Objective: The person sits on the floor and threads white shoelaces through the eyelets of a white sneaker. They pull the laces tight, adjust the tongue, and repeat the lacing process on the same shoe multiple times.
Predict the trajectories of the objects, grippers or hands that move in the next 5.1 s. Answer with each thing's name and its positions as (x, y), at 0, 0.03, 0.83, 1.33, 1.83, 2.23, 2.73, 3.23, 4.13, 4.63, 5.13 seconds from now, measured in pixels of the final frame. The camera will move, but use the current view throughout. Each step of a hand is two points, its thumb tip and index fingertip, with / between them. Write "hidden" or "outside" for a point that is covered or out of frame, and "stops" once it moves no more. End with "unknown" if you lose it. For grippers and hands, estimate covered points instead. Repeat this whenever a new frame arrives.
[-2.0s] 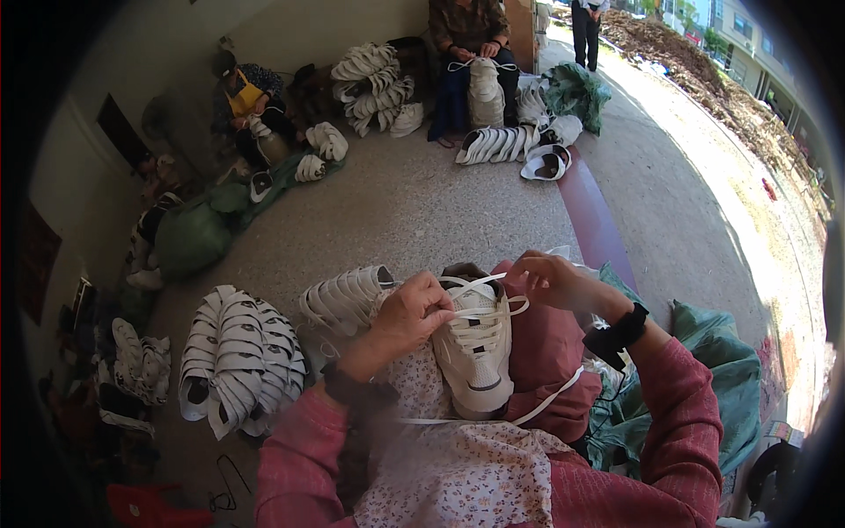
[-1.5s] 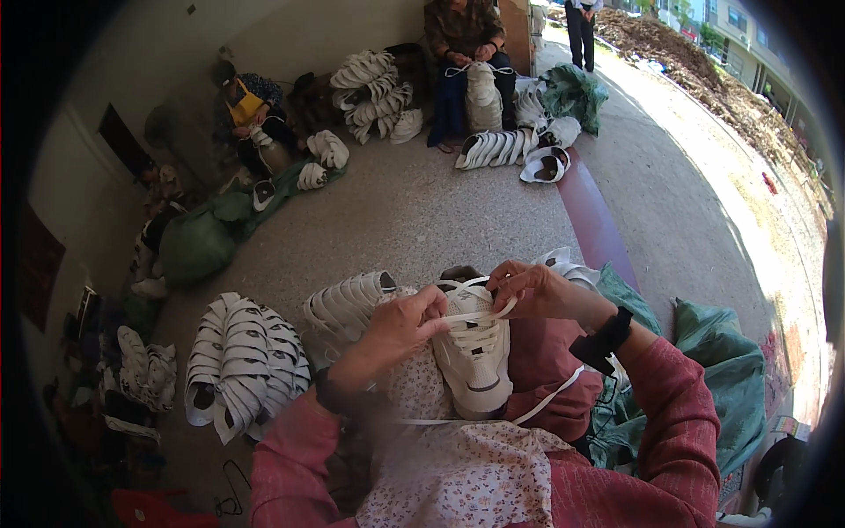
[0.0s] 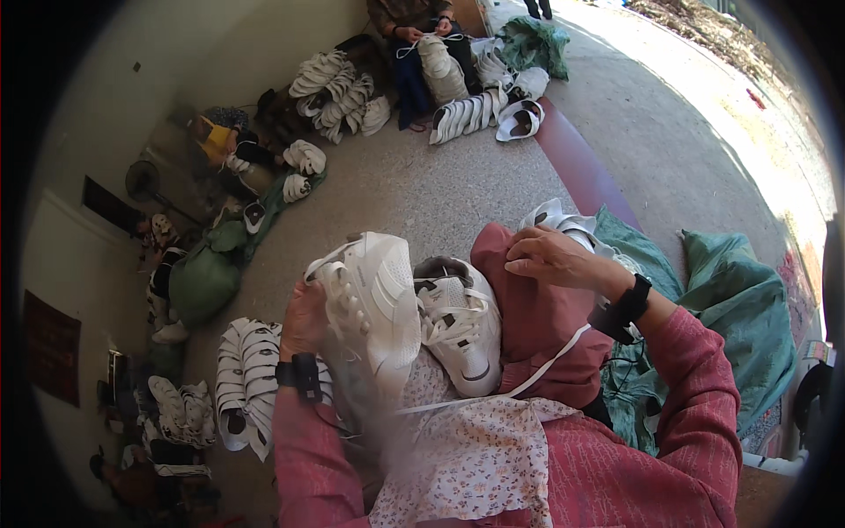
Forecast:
laced white sneaker uppers: (370, 314) (368, 314) (444, 319) (342, 310) (342, 351) (341, 349) (341, 298) (301, 281) (374, 232) (388, 199) (403, 256)
stack of unlaced white sneaker uppers: hidden hidden hidden (461, 331) (461, 333) (468, 316) (570, 198) (531, 304) (496, 330) stops
left hand: (325, 280)/(334, 267) (323, 281)/(333, 267) (406, 317)/(413, 296) (284, 314)/(279, 281) (300, 346)/(301, 321) (300, 341)/(301, 315) (296, 284)/(297, 265) (256, 263)/(261, 260) (337, 234)/(347, 212) (403, 247)/(372, 217) (383, 276)/(384, 274)
right hand: (515, 271)/(513, 261) (513, 269)/(512, 261) (520, 264)/(518, 260) (486, 260)/(496, 258) (444, 294)/(440, 285) (467, 253)/(453, 241) (612, 133)/(576, 137) (556, 235)/(539, 224) (408, 191)/(392, 207) (391, 201)/(389, 197) (431, 279)/(434, 280)

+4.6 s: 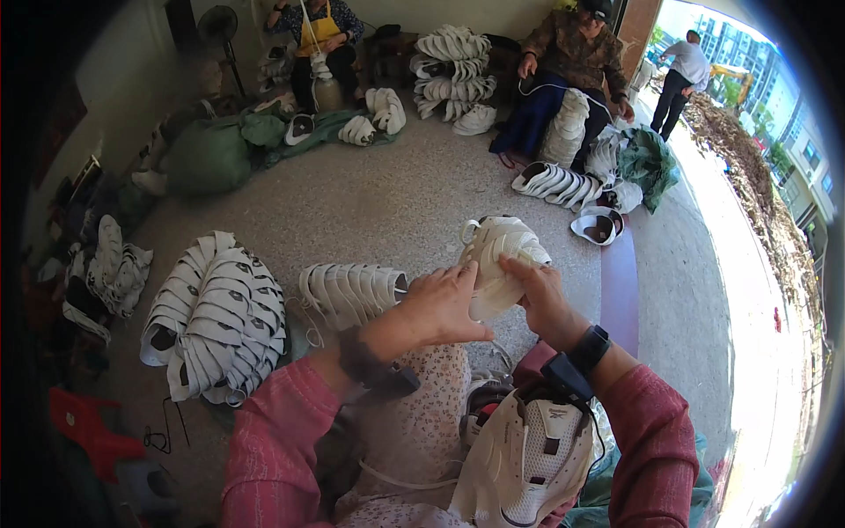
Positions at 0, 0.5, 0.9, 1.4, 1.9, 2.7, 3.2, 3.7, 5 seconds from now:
laced white sneaker uppers: (502, 261) (446, 299) (437, 315) (395, 310) (399, 323) (414, 320) hidden hidden hidden
stack of unlaced white sneaker uppers: (528, 459) (528, 459) (545, 450) (536, 437) (533, 436) (524, 455) (493, 419) (486, 435) (484, 426)
left hand: (486, 323)/(466, 262) (414, 305)/(415, 302) (407, 325)/(408, 321) (378, 342)/(376, 332) (394, 359)/(390, 372) (422, 353)/(426, 330) (506, 411)/(487, 347) (472, 448)/(475, 386) (494, 412)/(489, 368)
right hand: (507, 270)/(500, 257) (520, 402)/(503, 385) (554, 413)/(529, 397) (554, 401)/(530, 387) (552, 398)/(531, 387) (600, 410)/(593, 380) (526, 361)/(528, 325) (492, 413)/(511, 372) (552, 412)/(552, 380)

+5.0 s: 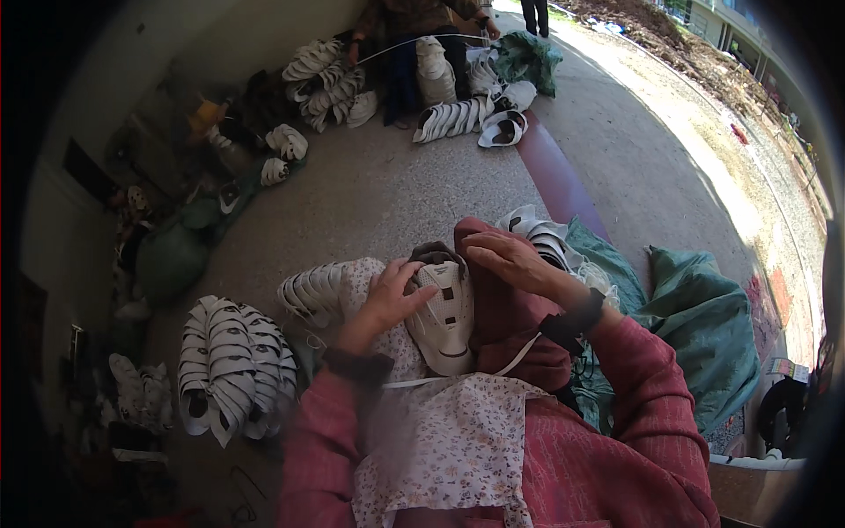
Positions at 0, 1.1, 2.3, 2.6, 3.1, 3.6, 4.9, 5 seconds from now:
flat white shoelace: (512, 363) (537, 390) (589, 360) (599, 285) (434, 318) (444, 336) (466, 357) (467, 359)
left hand: (436, 292)/(421, 264) (442, 290)/(432, 247) (477, 308)/(467, 256) (562, 336)/(573, 314) (227, 347)/(243, 373) (227, 367)/(228, 355) (271, 335)/(268, 320) (269, 338)/(268, 324)
right hand: (475, 263)/(466, 242) (605, 346)/(603, 348) (667, 310)/(657, 317) (652, 262)/(641, 254) (672, 248)/(666, 239) (679, 253)/(665, 255) (733, 297)/(726, 289) (735, 301)/(728, 295)

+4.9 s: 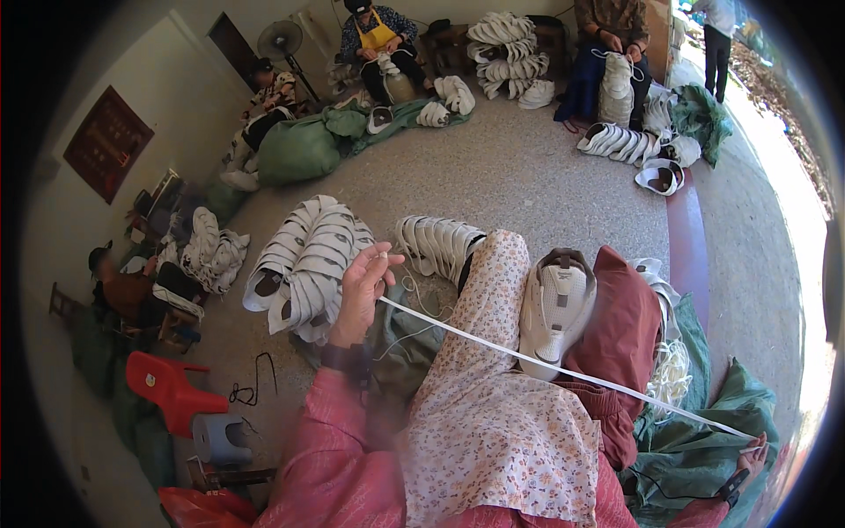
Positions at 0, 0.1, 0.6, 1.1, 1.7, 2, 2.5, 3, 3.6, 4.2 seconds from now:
flat white shoelace: (554, 368) (554, 370) (574, 375) (673, 341) (675, 368) (658, 335) (550, 370) (551, 368) (564, 371) (579, 374)
left hand: (387, 258)/(389, 244) (385, 260)/(389, 247) (519, 272)/(518, 267) (569, 304)/(568, 300) (555, 326)/(564, 320) (551, 335)/(564, 325) (558, 328)/(561, 326) (550, 333)/(557, 322) (556, 334)/(565, 325) (559, 320)/(564, 318)
right hand: (770, 446)/(769, 435) (768, 451)/(767, 442) (709, 319)/(706, 306) (583, 309)/(583, 300) (566, 330)/(574, 329) (568, 338)/(572, 338) (572, 338)/(574, 342) (566, 330)/(565, 334) (577, 326)/(572, 329) (585, 329)/(579, 329)

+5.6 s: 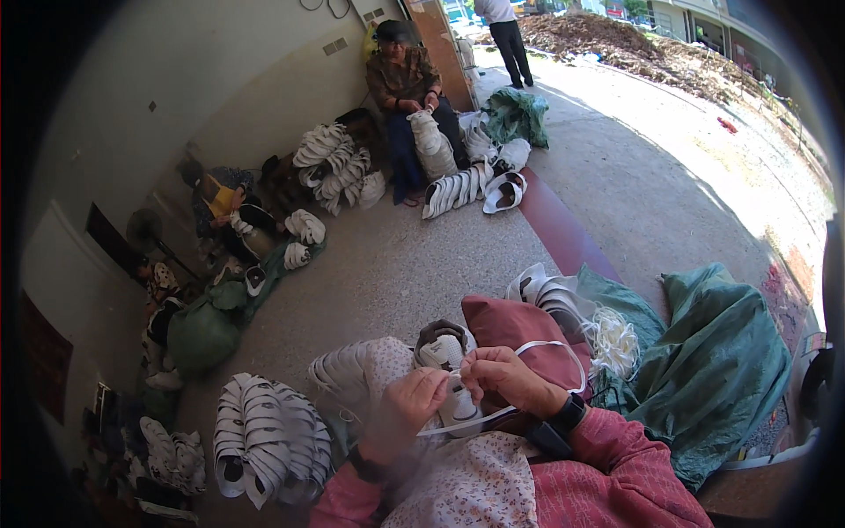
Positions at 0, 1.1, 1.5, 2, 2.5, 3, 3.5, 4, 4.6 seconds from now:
stack of unlaced white sneaker uppers: (446, 363) (446, 363) (446, 363) (446, 363) (459, 379) stops
flat white shoelace: (495, 416) (497, 410) (485, 414) (488, 417) (505, 408) (508, 407) (515, 407) (506, 412) (503, 411)
left hand: (444, 385)/(446, 377) (352, 366)/(360, 369) (246, 429)/(250, 432) (290, 421)/(279, 411) (461, 344)/(447, 321) (457, 340)/(443, 321) (465, 365)/(449, 331) stops
right hand: (469, 367)/(465, 376) (504, 344)/(488, 341) (673, 283)/(668, 278) (686, 278)/(679, 280) (488, 315)/(487, 318) (451, 318)/(453, 316) (444, 323)/(443, 319) (461, 299)/(458, 302) (485, 377)/(482, 375)

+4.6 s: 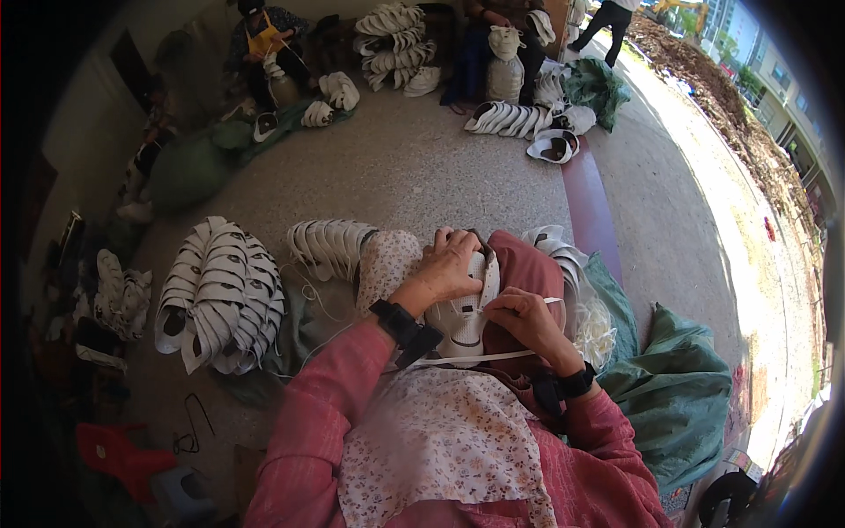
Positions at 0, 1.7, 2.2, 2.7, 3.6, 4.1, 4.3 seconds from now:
stack of unlaced white sneaker uppers: (461, 304) (455, 279) (463, 286) (466, 295) stops
flat white shoelace: (495, 356) (482, 353) (480, 346) (481, 352) stops
left hand: (476, 286)/(473, 250) (444, 312)/(443, 301) (456, 312)/(454, 302) (463, 321)/(464, 307) (463, 322)/(466, 306) (463, 322)/(463, 299) (464, 320)/(462, 297)

